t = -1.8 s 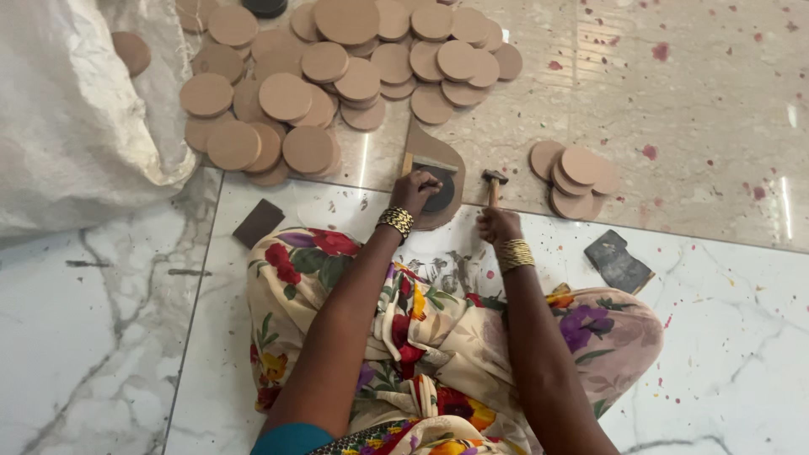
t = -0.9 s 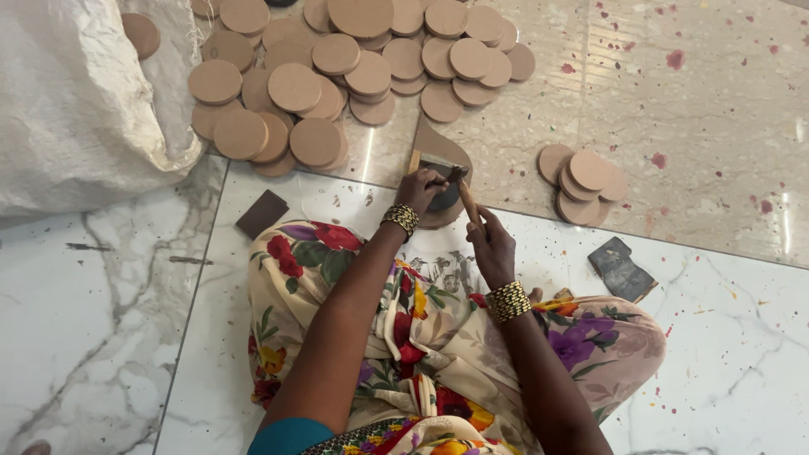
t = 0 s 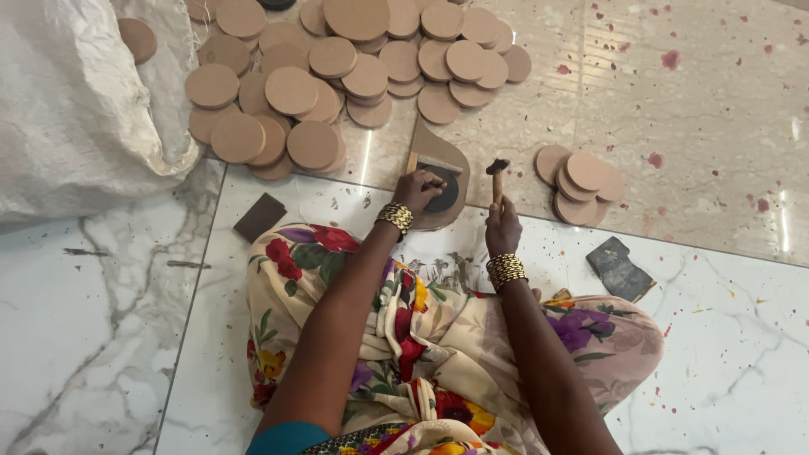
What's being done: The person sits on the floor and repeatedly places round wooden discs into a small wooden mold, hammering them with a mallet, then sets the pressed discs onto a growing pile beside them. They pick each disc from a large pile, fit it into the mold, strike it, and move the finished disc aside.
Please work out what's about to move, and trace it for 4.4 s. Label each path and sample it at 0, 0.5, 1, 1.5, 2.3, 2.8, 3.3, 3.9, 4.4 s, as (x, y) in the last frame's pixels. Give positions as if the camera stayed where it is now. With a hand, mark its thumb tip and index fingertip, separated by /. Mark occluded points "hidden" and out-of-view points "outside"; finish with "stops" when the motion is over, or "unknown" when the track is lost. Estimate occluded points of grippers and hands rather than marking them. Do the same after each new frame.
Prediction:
black round template disc: (439, 191) (434, 186) (439, 180) (452, 172) (448, 197) stops
tan wooden disc: hidden hidden hidden (426, 180) (412, 174) (489, 152) (599, 183) (618, 220) (618, 220)
left hand: (447, 189)/(448, 179) (414, 169)/(419, 160) (415, 165)/(414, 158) (415, 156)/(432, 162) (386, 150)/(421, 148) (404, 152)/(424, 157) (407, 157)/(422, 161) (417, 148)/(419, 141) (412, 86)/(413, 88)
right hand: (493, 198)/(499, 189) (435, 200)/(465, 166) (421, 199)/(455, 163) (451, 176)/(458, 160) (453, 195)/(458, 167) (501, 156)/(500, 155) (596, 183)/(602, 182) (524, 150)/(536, 141) (442, 103)/(457, 86)

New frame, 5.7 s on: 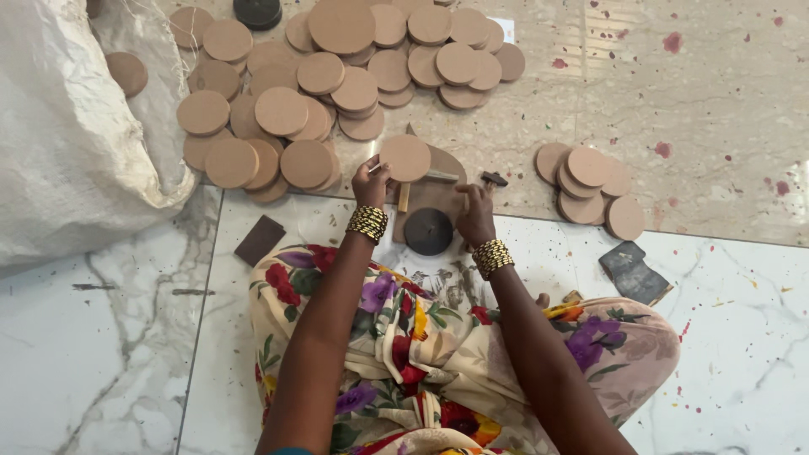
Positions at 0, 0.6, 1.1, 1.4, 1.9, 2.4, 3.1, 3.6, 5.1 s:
black round template disc: (429, 231) (452, 207) (471, 198) (444, 196) (440, 200) (433, 200) stops
tan wooden disc: (404, 158) (419, 175) (431, 202) (431, 202) (430, 220) hidden hidden hidden hidden
left hand: (389, 154)/(384, 144) (408, 169)/(397, 153) (406, 185)/(408, 173) (409, 183)/(411, 172) (419, 185)/(422, 173) (412, 183)/(417, 168) (419, 191)/(424, 177) (429, 197)/(430, 180) (441, 197)/(444, 187)
right hand: (455, 206)/(452, 178) (435, 227)/(467, 178) (454, 216)/(486, 177) (430, 219)/(460, 167) (447, 210)/(471, 175) (438, 212)/(456, 180) (430, 226)/(457, 180) (433, 227)/(456, 179) (429, 227)/(441, 173)

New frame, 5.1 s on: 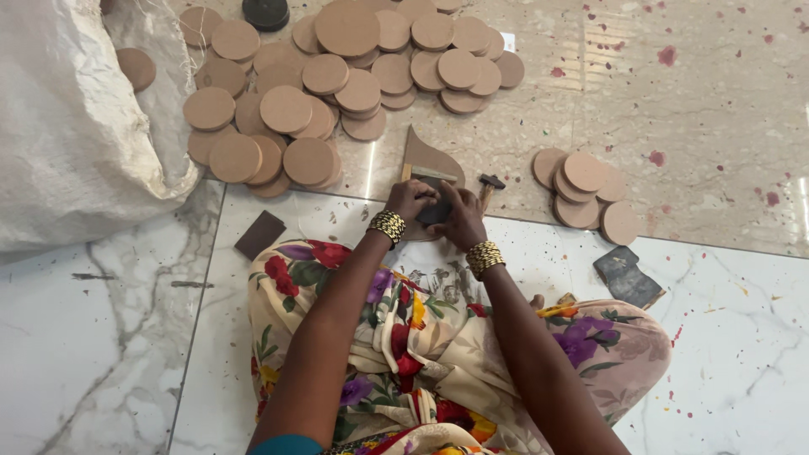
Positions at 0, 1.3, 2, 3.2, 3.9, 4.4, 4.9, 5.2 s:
small hammer with wooden handle: (485, 198) (485, 198) (485, 198) (485, 198) (486, 204) (459, 210) (475, 198) (451, 208)
left hand: (440, 199)/(443, 189) (420, 192)/(426, 173) (437, 195)/(437, 187) (439, 193)/(437, 190) (444, 193)/(440, 189) stops
right hand: (428, 228)/(441, 175) (423, 229)/(445, 174) (437, 192)/(434, 175) (432, 184)/(433, 176) (478, 200)/(477, 202) (467, 230)/(476, 207) (481, 224)/(494, 199) (458, 223)/(467, 200)

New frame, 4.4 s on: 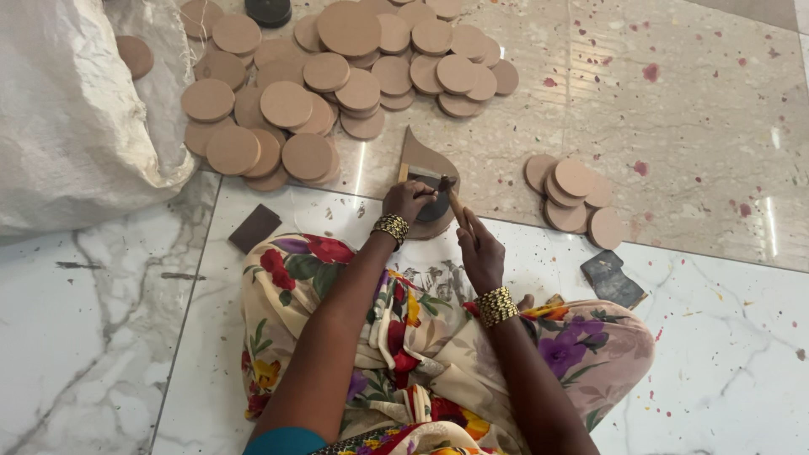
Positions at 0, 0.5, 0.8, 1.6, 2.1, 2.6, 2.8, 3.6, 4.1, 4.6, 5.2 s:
small hammer with wooden handle: (456, 207) (475, 193) (449, 203) (487, 206) stops
tan wooden disc: hidden hidden hidden hidden hidden hidden (413, 188) (404, 181) (425, 196) (589, 192) (598, 213)
left hand: (439, 194)/(435, 190) (439, 195)/(436, 191) (440, 193)/(434, 188) (415, 181)/(418, 170) (408, 172)/(412, 168) (418, 167)/(425, 162) (410, 164)/(434, 161) (365, 160)/(410, 164) (401, 166)/(431, 179) (414, 170)/(427, 178) (417, 175)/(428, 176)
right hand: (460, 231)/(470, 208) (475, 224)/(488, 200) (452, 223)/(461, 201) (484, 209)/(491, 201) (400, 215)/(428, 165) (415, 199)/(444, 169) (413, 199)/(436, 172) (421, 227)/(442, 190) (442, 190)/(443, 188) (581, 194)/(588, 187) (513, 169)/(519, 161)

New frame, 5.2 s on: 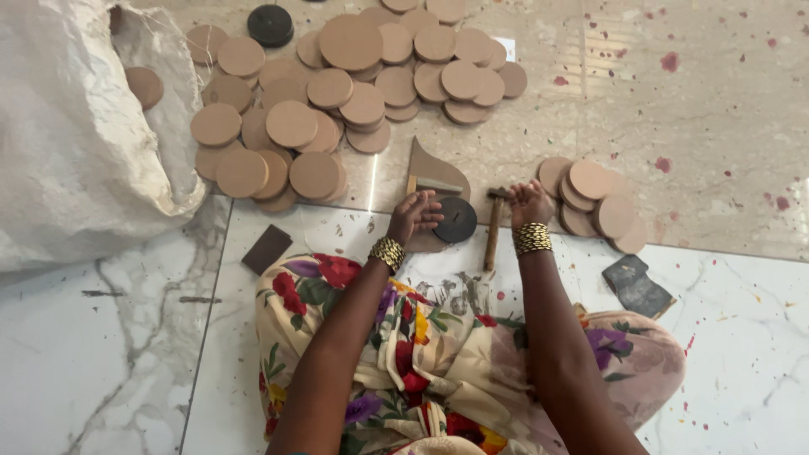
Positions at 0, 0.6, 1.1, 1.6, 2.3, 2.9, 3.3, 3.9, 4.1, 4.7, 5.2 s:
black round template disc: (455, 220) (455, 220) (455, 220) (455, 220) (455, 220) (450, 216) (476, 200) (459, 204) (475, 208) (466, 201) (442, 207)
tan wooden disc: (466, 107) (466, 107) (466, 110) (466, 156) (477, 146) (409, 191) (420, 204) (457, 231) (457, 231) (436, 211) hidden
pair of overlapping tan wooden discs: (470, 83) (470, 83) (468, 86) (450, 137) (430, 132) stops
tan wooden disc: (431, 82) (431, 82) (428, 86) (423, 161) (382, 149) stops
left hand: (427, 186)/(438, 186) (419, 122)/(418, 141) (447, 80)/(416, 59) (430, 144)/(404, 122) (404, 161)/(390, 138) (408, 186)/(389, 171) (418, 196)/(398, 174) (417, 211)/(422, 198) (419, 209)/(418, 196) (454, 233)/(422, 179) (418, 218)/(411, 170)
right hand: (526, 174)/(531, 166) (491, 80)/(512, 95) (463, 86)/(491, 79) (449, 134)/(471, 120) (487, 141)/(498, 126) (433, 232)/(456, 190) (454, 206)/(476, 184) (445, 218)/(464, 188) (463, 211)/(480, 194) (452, 213)/(470, 188) (430, 224)/(446, 190)

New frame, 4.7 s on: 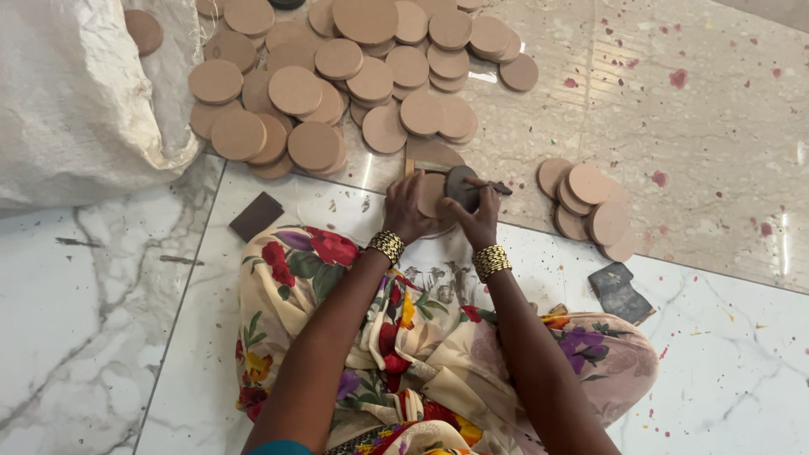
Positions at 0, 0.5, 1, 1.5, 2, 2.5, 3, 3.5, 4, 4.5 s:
black round template disc: (463, 188) (438, 191) (436, 196) (438, 198) (438, 197) (438, 198) (437, 198) (436, 195) (439, 197) (440, 202)
left hand: (446, 220)/(420, 162) (412, 201)/(411, 151) (416, 204)/(425, 163) (437, 223)/(428, 169) (435, 226)/(427, 169) (434, 226)/(428, 170) (435, 227)/(427, 170) (440, 220)/(436, 172) (430, 181)/(435, 169) (452, 192)/(446, 184)
right hand: (446, 200)/(467, 177) (424, 209)/(443, 177) (440, 202)/(444, 188) (449, 192)/(449, 184) (448, 195)/(448, 188) (451, 194)/(451, 191) (447, 196)/(448, 191) (446, 195)/(447, 188) (447, 187)/(448, 184) (443, 187)/(447, 181)

